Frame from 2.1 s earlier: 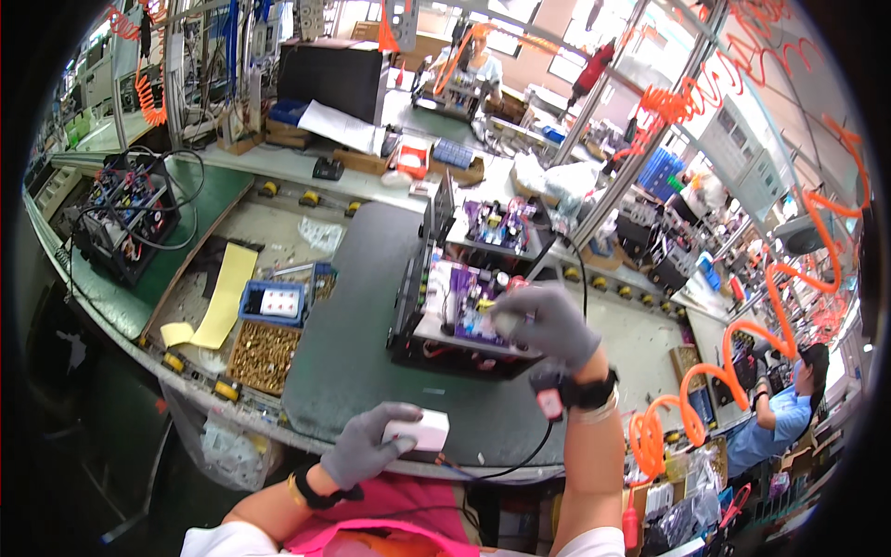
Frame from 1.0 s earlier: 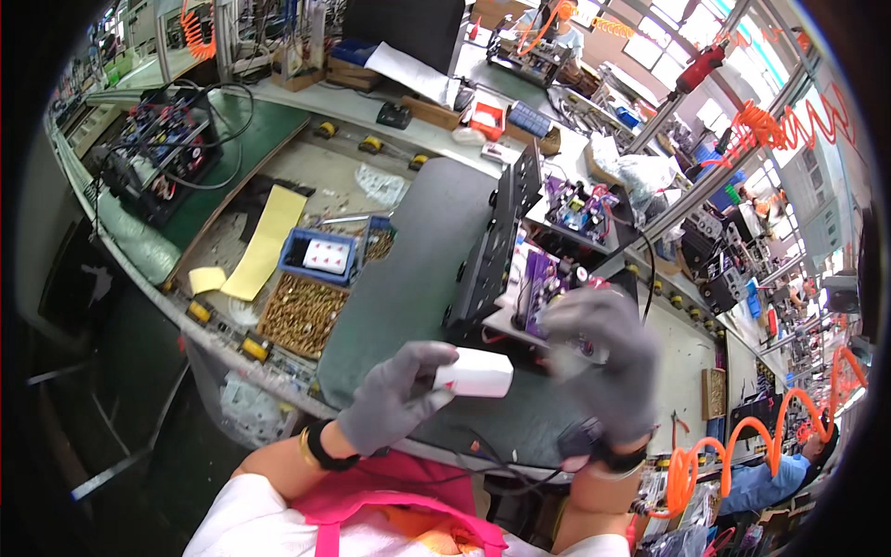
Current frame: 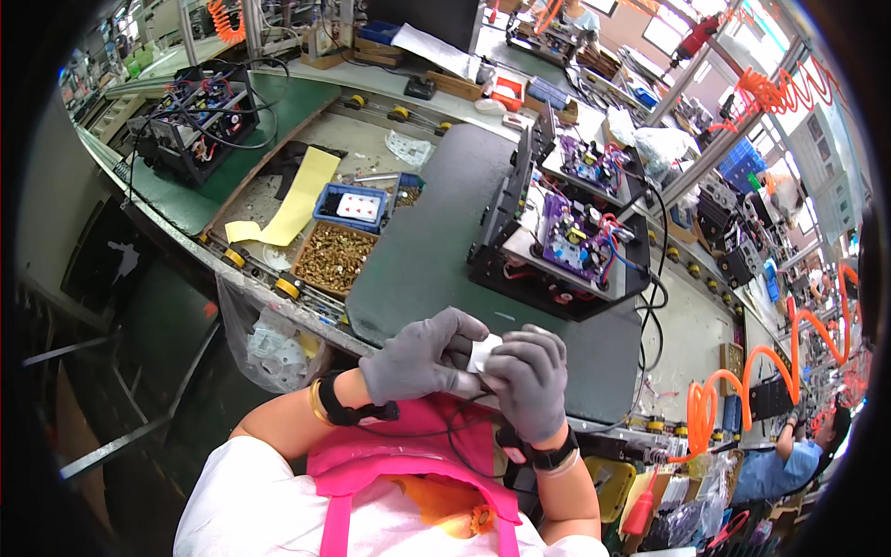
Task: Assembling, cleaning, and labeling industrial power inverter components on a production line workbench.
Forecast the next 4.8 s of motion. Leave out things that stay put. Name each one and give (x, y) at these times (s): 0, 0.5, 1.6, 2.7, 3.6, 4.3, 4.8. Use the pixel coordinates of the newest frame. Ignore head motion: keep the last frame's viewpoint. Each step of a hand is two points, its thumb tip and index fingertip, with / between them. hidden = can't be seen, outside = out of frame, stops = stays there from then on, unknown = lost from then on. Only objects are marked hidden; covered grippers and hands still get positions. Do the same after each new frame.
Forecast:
white sticker backing strip: (483, 354) (287, 181) hidden hidden hidden hidden hidden
open black inverter with purple circuit board: (560, 248) (560, 248) (462, 287) (468, 239) (537, 264) stops
open black inverter with purple circuit board: (588, 167) (588, 167) (572, 179) (587, 224) stops
barcode label strip with pink clip: hidden hidden hidden outside outside (645, 549) outside
left hand: (473, 377)/(477, 335) (436, 257)/(419, 216) (382, 313)/(368, 272) (403, 195)/(437, 203) (554, 424)/(585, 358) (581, 456)/(601, 409) (621, 508)/(632, 444)
right hand: (487, 369)/(491, 366) (650, 331)/(646, 333) (581, 214)/(583, 219) (613, 268)/(612, 267) outside (665, 554)/outside outside/(756, 553)

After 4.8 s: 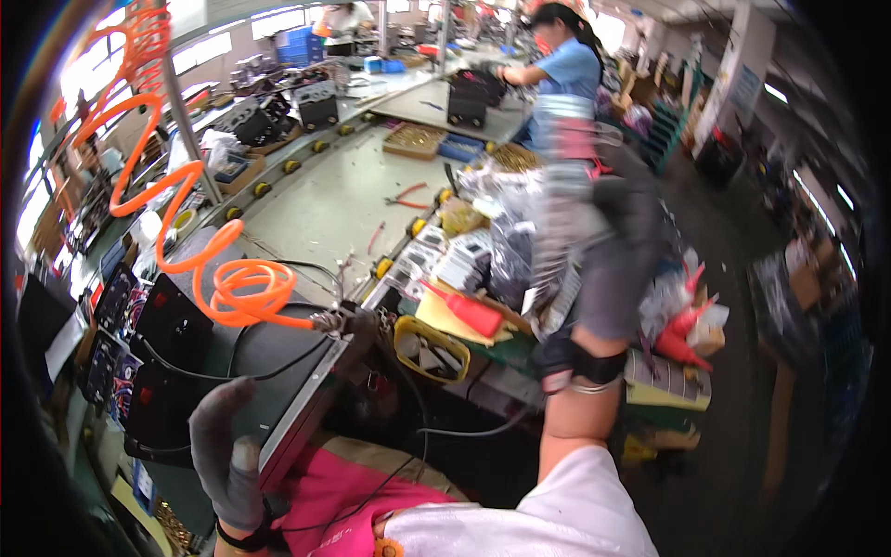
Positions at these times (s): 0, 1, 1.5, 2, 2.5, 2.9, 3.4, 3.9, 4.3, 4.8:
barcode label strip with pink clip: (560, 209) (279, 454) (243, 461) (285, 472) (303, 446) (310, 444) (308, 449) (298, 459) (296, 461) (277, 439)
black handheld barcode scanner: hidden hidden hidden hidden hidden hidden hidden hidden (631, 275) (575, 253)
left hand: (248, 449)/(230, 390) (156, 412)/(181, 353) (104, 432)/(98, 394) (311, 469)/(264, 421) (317, 453)/(295, 419) (326, 455)/(305, 421) (319, 457)/(302, 423) (313, 467)/(289, 435) (307, 471)/(284, 442) (296, 449)/(272, 413)
right hand: (576, 209)/(603, 156) (336, 427)/(309, 439) (389, 462)/(382, 460) (309, 441)/(303, 441) (604, 297)/(614, 280) (583, 283)/(588, 282) (578, 278)/(585, 273) (571, 282)/(583, 277) (612, 279)/(616, 276) (587, 254)/(565, 222)

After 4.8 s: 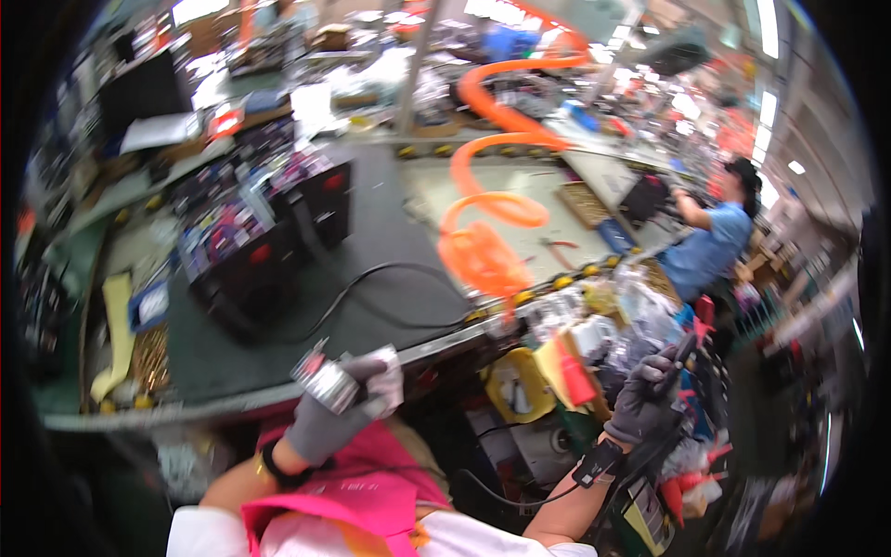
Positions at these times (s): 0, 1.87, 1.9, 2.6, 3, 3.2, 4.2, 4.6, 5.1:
barcode label strip with pink clip: (341, 382) (352, 371) (351, 372) (342, 372) (263, 388) (240, 385) (262, 360) (264, 408) (263, 415)
black handheld barcode scanner: (671, 370) (464, 384) (464, 385) (437, 368) (410, 284) (396, 292) stops
left hand: (381, 407)/(380, 365) (401, 396)/(396, 349) (401, 396)/(396, 349) (392, 398)/(388, 355) (322, 405)/(305, 351) (298, 391)/(276, 341) (292, 354)/(264, 311) (305, 401)/(283, 368) (311, 413)/(294, 379)
right hand: (680, 376)/(679, 345) (415, 407)/(471, 338) (415, 408)/(471, 338) (389, 379)/(443, 320) (408, 292)/(418, 264) (401, 270)/(406, 244) (299, 300)/(295, 297) (269, 278)/(262, 275) (254, 270)/(254, 274)

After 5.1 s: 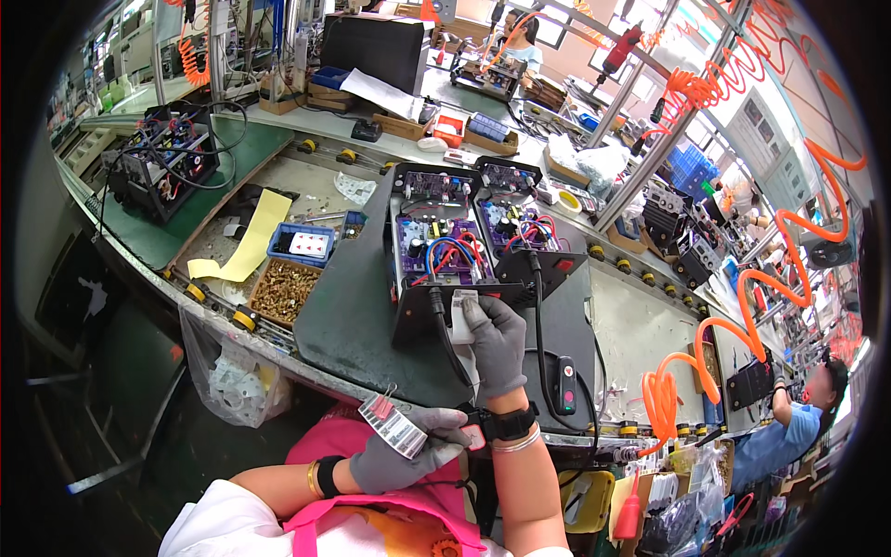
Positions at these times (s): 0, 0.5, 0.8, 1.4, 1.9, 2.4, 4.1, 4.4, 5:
barcode label strip with pink clip: (401, 427) (398, 429) (400, 429) (473, 438) (479, 372) (529, 316) (544, 328) stops
left hand: (453, 452)/(462, 419) (449, 454)/(454, 422) (452, 455)/(459, 421) (522, 480)/(544, 450) (543, 392)/(550, 341) (570, 337)/(570, 294) (582, 360)/(589, 313) (578, 357)/(582, 328) (576, 356)/(578, 330)
right hand: (469, 301)/(461, 301) (467, 299)/(458, 298) (475, 302)/(467, 306) (591, 284)/(581, 285) (587, 289)/(587, 281) (588, 324)/(588, 304) (587, 355)/(594, 328) (578, 353)/(582, 333) (580, 351)/(581, 338)

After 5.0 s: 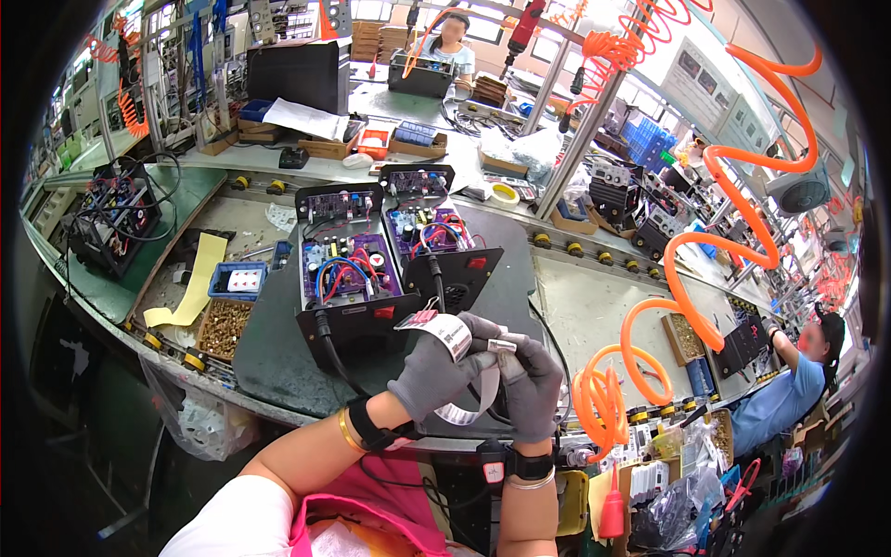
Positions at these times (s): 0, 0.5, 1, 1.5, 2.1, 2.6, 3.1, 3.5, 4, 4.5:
barcode label strip with pink clip: (448, 336) (412, 374) (401, 410) (402, 410) (399, 410) (391, 409) (393, 408) (391, 414) (398, 462) (312, 555)
left hand: (495, 360)/(494, 332) (464, 388)/(461, 346) (448, 432)/(455, 394) (453, 433)/(460, 396) (452, 435)/(456, 395) (440, 433)/(443, 396) (442, 432)/(444, 394) (440, 438)/(442, 399) (427, 512)/(457, 491) outside
right hand: (500, 355)/(499, 341) (500, 309)/(498, 304) (462, 276)/(457, 274) (460, 266)/(455, 268) (460, 267)/(455, 268) (458, 267)/(452, 268) (457, 264)/(451, 267) (456, 264)/(451, 269) (459, 266)/(487, 238) (477, 441)/(461, 427)

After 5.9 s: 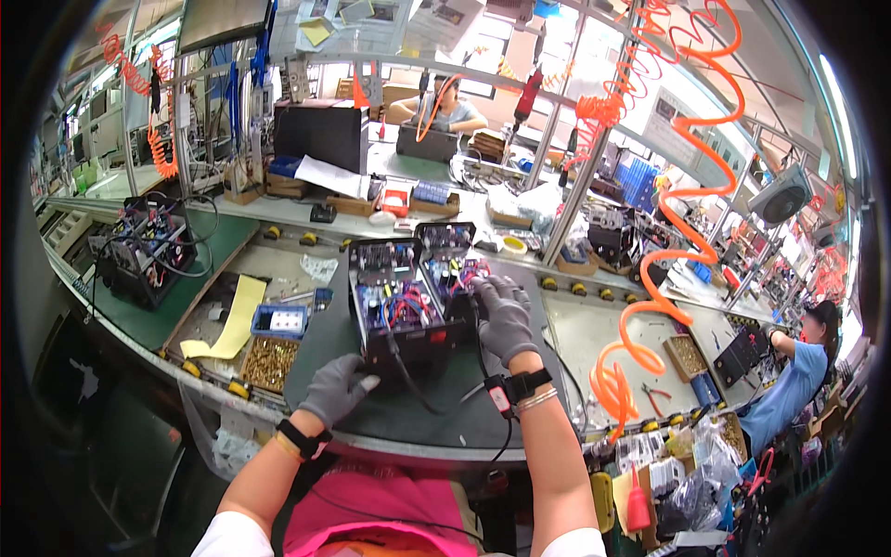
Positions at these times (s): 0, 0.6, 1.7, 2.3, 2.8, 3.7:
open black inverter with purple circuit board: (401, 309) (377, 312) (438, 330) (388, 318) (413, 347) (413, 347)
open black inverter with purple circuit board: (459, 276) (492, 279) (510, 285) (479, 279) (513, 291) (513, 291)
left hand: (377, 380)/(365, 359) (341, 345)/(335, 341) (394, 355)/(397, 339) (420, 365)/(386, 346) (423, 348)/(424, 335) (518, 518)/(523, 503)
right hand: (483, 311)/(475, 280) (547, 278)/(544, 270) (488, 290)/(499, 277) (500, 292)/(502, 284) (677, 477)/(683, 470) (786, 415)/(789, 412)

